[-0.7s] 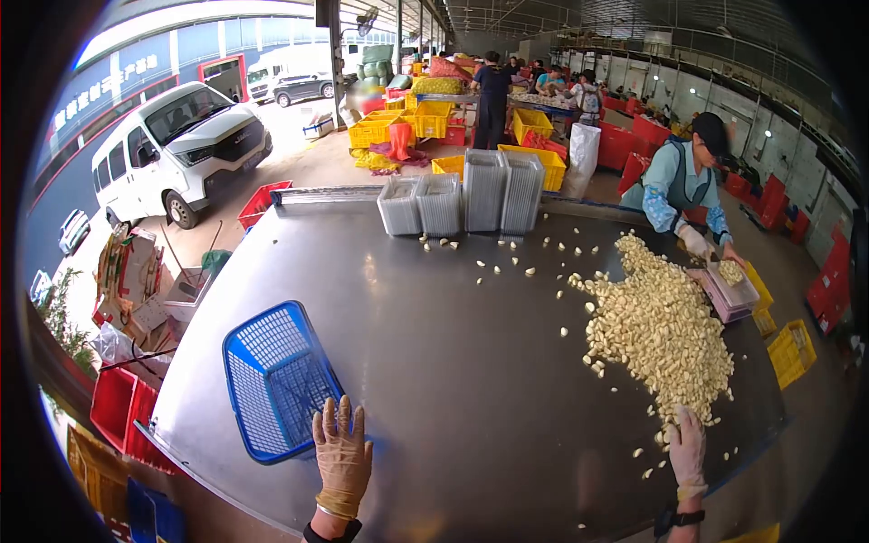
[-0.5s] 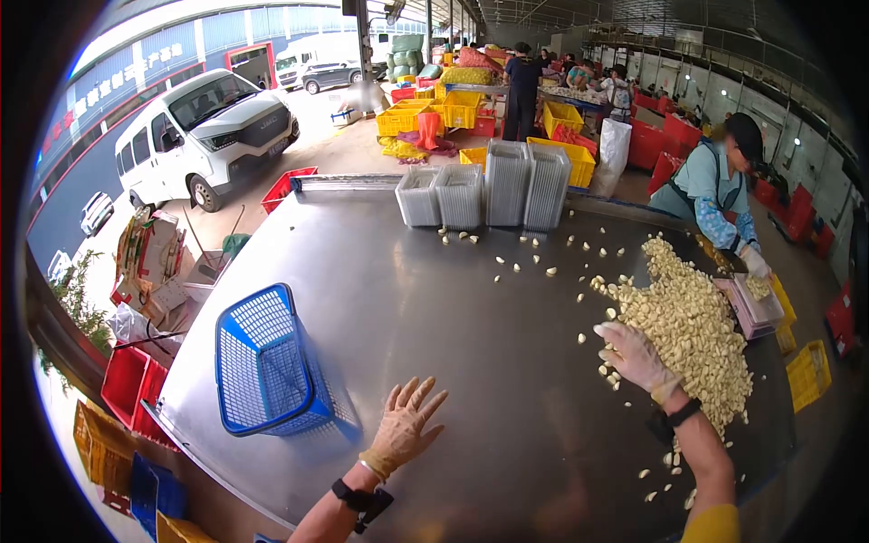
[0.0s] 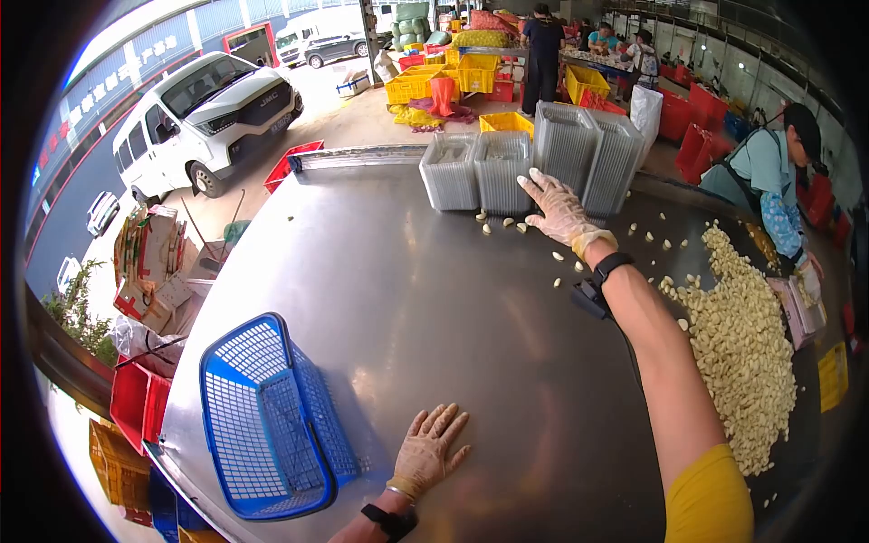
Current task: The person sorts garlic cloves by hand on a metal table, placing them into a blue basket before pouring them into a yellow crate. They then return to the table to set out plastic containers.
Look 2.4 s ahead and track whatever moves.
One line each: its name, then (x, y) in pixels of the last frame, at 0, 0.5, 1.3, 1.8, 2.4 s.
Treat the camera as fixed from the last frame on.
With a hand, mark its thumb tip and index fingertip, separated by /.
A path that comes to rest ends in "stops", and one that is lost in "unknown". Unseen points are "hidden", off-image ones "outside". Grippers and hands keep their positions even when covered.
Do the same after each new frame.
short stack of clear plastic clamshell containers: (477, 171) (480, 172) (573, 336) (566, 303) (565, 323)
left hand: (470, 447)/(465, 414) (471, 442)/(465, 407) (466, 443)/(459, 413) (490, 329)/(491, 311) (508, 387)/(496, 362)
right hand: (531, 218)/(523, 178) (520, 186)/(512, 179) (634, 386)/(631, 371) (629, 344)/(621, 333) (631, 334)/(640, 303)

